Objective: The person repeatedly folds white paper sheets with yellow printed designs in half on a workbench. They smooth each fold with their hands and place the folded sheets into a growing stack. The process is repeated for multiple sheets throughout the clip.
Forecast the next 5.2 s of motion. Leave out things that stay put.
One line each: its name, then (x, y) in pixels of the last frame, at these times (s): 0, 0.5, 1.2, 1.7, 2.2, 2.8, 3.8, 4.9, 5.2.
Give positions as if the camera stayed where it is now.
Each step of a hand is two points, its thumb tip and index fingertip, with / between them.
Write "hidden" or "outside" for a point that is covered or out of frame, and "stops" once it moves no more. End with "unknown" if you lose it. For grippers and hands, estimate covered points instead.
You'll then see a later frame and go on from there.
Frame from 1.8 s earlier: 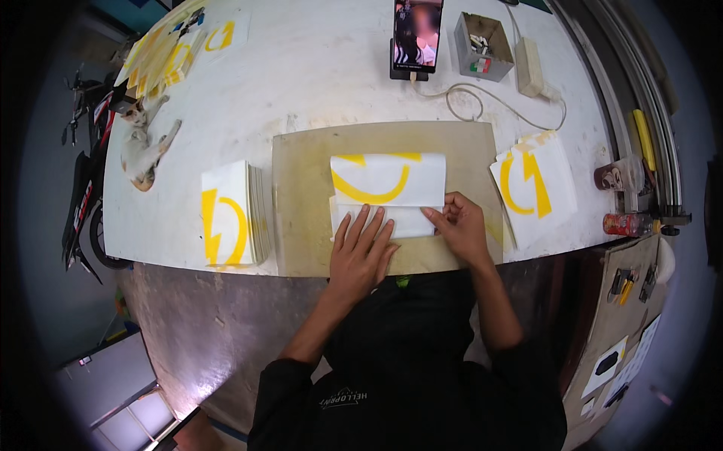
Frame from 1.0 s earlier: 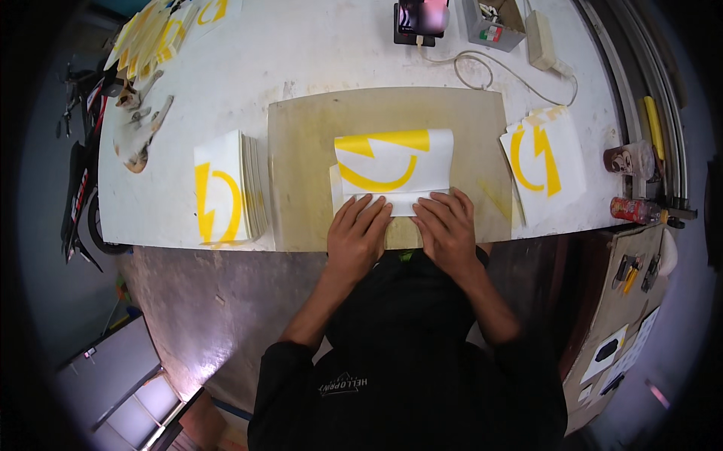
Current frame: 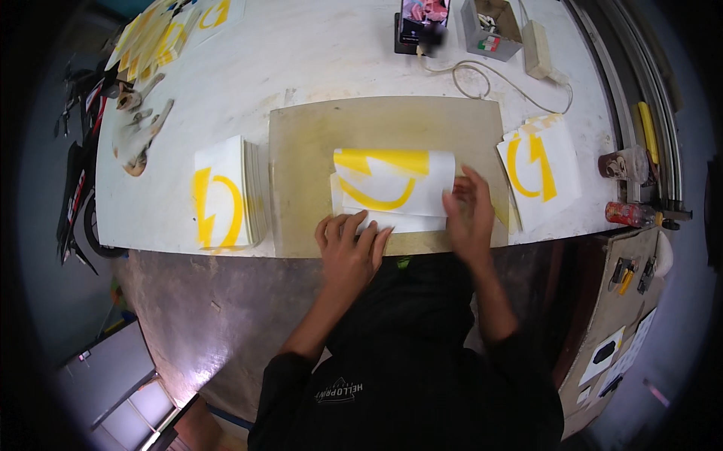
white paper sheet with yellow logo: (393, 189) (395, 183) (395, 178) (393, 177) (396, 178) (393, 181) (389, 183) (387, 176) (389, 176)
translucent yellow creasing tool: (498, 210) (498, 210) (498, 210) (498, 210) (498, 210) (498, 210) (498, 210) (476, 218) (376, 228)
left hand: (384, 235)/(376, 225) (392, 226)/(383, 199) (396, 225)/(373, 188) (393, 227)/(367, 186) (393, 225)/(365, 187) (381, 227)/(365, 189) (359, 245)/(343, 149) (378, 247)/(334, 159) (377, 247)/(334, 156)
right hand: (448, 200)/(459, 171) (439, 162)/(452, 142) (364, 196)/(357, 151) (366, 205)/(361, 160) (363, 200)/(354, 159) (358, 193)/(353, 153) (344, 188)/(346, 141) (482, 228)/(498, 223) (391, 249)/(388, 234)

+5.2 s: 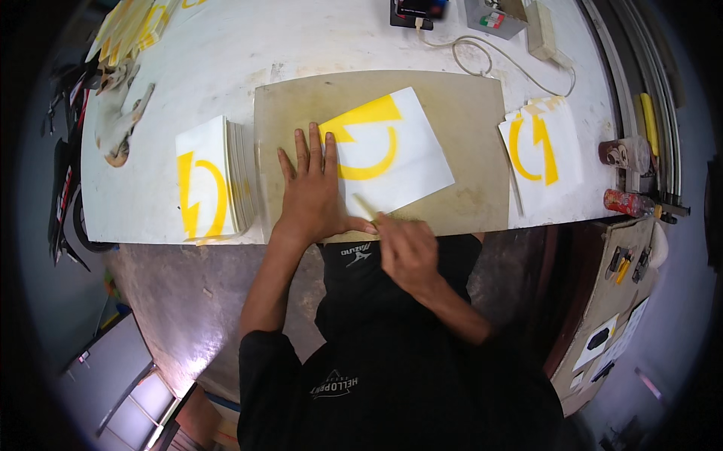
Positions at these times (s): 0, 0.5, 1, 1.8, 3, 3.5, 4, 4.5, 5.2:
white paper sheet with yellow logo: (382, 156) (384, 158) (386, 169) stops
translucent yellow creasing tool: (369, 211) (448, 184) (387, 167) (465, 122) stops
left hand: (370, 230)/(323, 135) (378, 204)/(324, 136) (377, 223)/(326, 137) (378, 210)/(376, 177) (376, 223)/(373, 192) (374, 222)/(374, 195) (375, 223)/(374, 195) (376, 222)/(373, 196) (378, 205)/(389, 187)
right hand: (385, 232)/(382, 217) (454, 206)/(455, 194) (404, 188)/(401, 176) (430, 199)/(421, 173) (413, 226)/(415, 197) (414, 225)/(416, 197) (413, 225)/(415, 197) (413, 224)/(415, 197) (408, 208)/(400, 190)

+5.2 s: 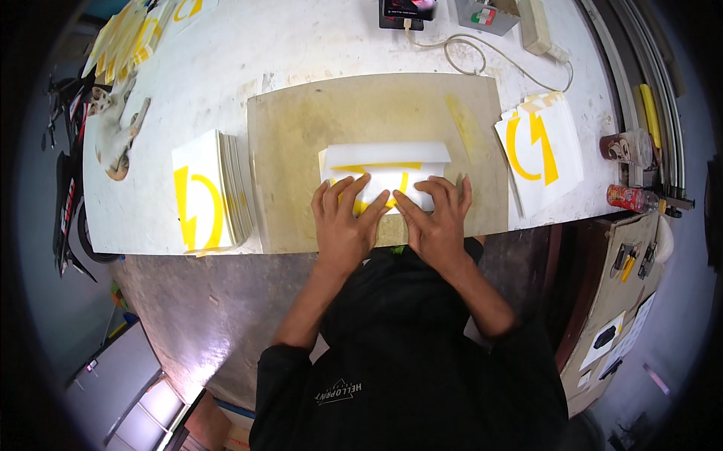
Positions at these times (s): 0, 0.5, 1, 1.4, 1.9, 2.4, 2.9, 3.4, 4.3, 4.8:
white paper sheet with yellow logo: (384, 178) (386, 179) (387, 178) (385, 178) (388, 180) (373, 170) (375, 171) (371, 170) (393, 172) (380, 166)
translucent yellow creasing tool: (460, 124) (460, 124) (460, 124) (460, 124) (460, 124) (460, 123) (416, 174) (381, 154) (397, 214) (399, 228)
left hand: (376, 211)/(386, 193) (341, 212)/(343, 195) (353, 215)/(364, 193) (371, 216)/(375, 191) (374, 206)/(356, 156) (370, 206)/(331, 172) (369, 206)/(331, 171) (372, 206)/(331, 169) (374, 181)/(380, 151) (377, 191)/(371, 159)
right hand: (406, 213)/(397, 196) (388, 218)/(375, 197) (441, 205)/(442, 186) (380, 158)/(373, 149) (365, 193)/(363, 157) (454, 150)/(471, 132) (431, 194)/(437, 189) (384, 164)/(382, 151) (425, 229)/(417, 214) (422, 247)/(418, 239)

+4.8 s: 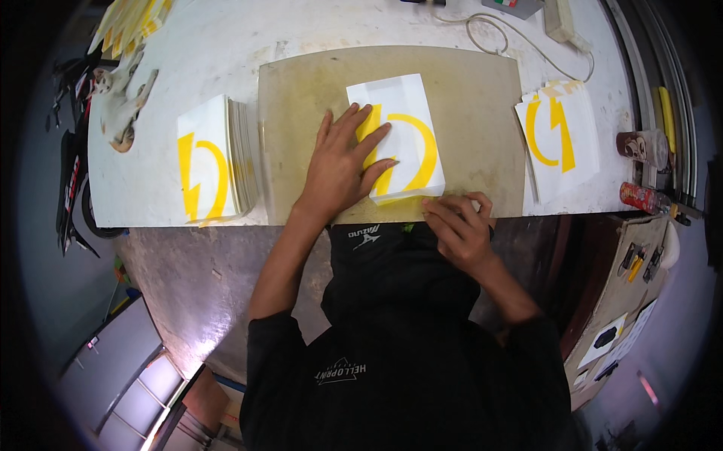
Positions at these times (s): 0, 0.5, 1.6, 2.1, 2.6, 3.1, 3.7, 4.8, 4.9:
white paper sheet with yellow logo: (395, 139) hidden (383, 135) (382, 126) (374, 123) (202, 161) (209, 159) stops
white paper sheet with yellow logo: (558, 142) (558, 142) (558, 142) (558, 142) (558, 142) (552, 131) (422, 156) (405, 176) (405, 178)
translucent yellow creasing tool: (411, 204) (437, 208) (469, 189) (474, 181) (482, 165) stops
right hand: (434, 225)/(431, 217) (461, 225)/(455, 217) (483, 202)/(485, 186) (483, 203)/(486, 188) (528, 161)/(546, 146) (536, 160)/(540, 157) (441, 215)/(437, 205) (474, 168)/(480, 170) (480, 174)/(483, 173)

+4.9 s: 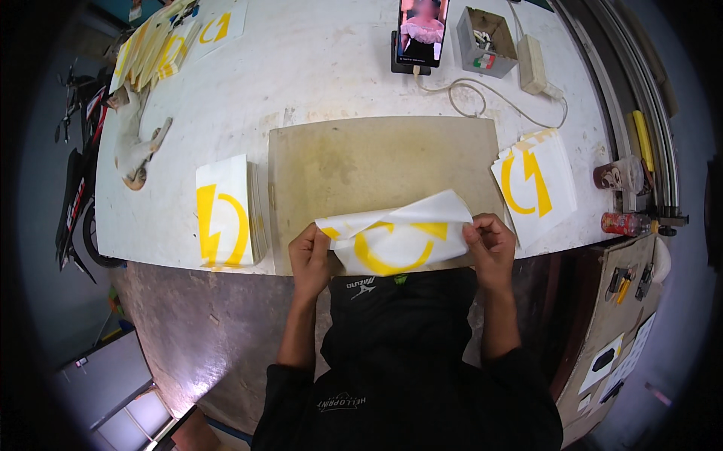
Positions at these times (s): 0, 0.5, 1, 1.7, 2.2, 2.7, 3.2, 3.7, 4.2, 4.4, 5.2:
white paper sheet with yellow logo: (395, 235) (395, 238) (392, 231) (390, 199) (390, 192) (390, 201) (390, 208) (392, 212) (390, 199) stops
left hand: (329, 227)/(342, 225) (335, 231)/(347, 229) (351, 231)/(337, 207) (352, 224)/(351, 184) (384, 246)/(381, 227) (381, 247)/(387, 231) (366, 272)/(362, 244) (375, 246)/(365, 239) (386, 244)/(379, 215) (387, 244)/(374, 209) (387, 245)/(370, 208)
right hand: (462, 227)/(465, 226) (456, 229)/(423, 221) (431, 204)/(413, 212) (429, 223)/(431, 213) (426, 210)/(432, 203) (414, 247)/(412, 234) (384, 273)/(384, 249) (444, 197)/(454, 158) (399, 216)/(402, 197) (364, 211)/(361, 173) (364, 219)/(358, 179)

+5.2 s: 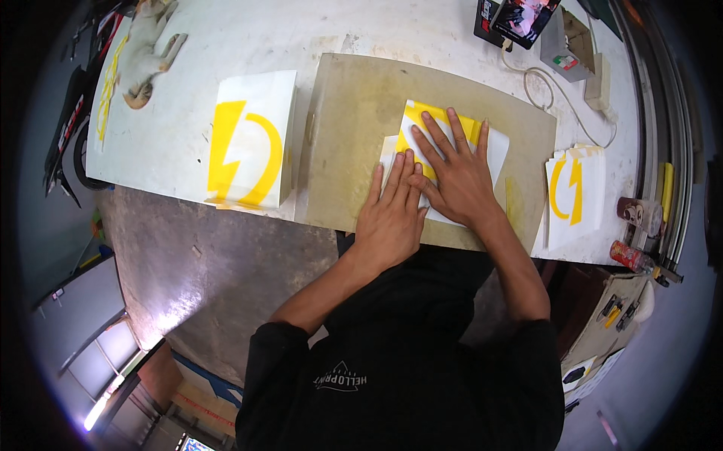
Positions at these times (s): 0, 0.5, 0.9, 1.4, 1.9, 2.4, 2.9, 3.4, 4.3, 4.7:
white paper sheet with yellow logo: (447, 161) (447, 162) (447, 160) (444, 164) (442, 165) (434, 166) (437, 163) (434, 168) stops
left hand: (423, 212)/(416, 167) (426, 212)/(418, 169) (404, 210)/(411, 174) (395, 213)/(411, 130) (390, 214)/(406, 111) (402, 226)/(393, 119) (419, 205)/(422, 169) (413, 195)/(420, 177) (404, 222)/(409, 198) (402, 222)/(410, 199)
right hand: (408, 178)/(411, 133) (412, 170)/(415, 130) (412, 168)/(412, 131) (412, 162)/(420, 121) (422, 150)/(439, 119) (446, 240)/(467, 207) (468, 199)/(460, 175) (467, 196)/(463, 180) (452, 226)/(456, 204) (452, 225)/(456, 205)

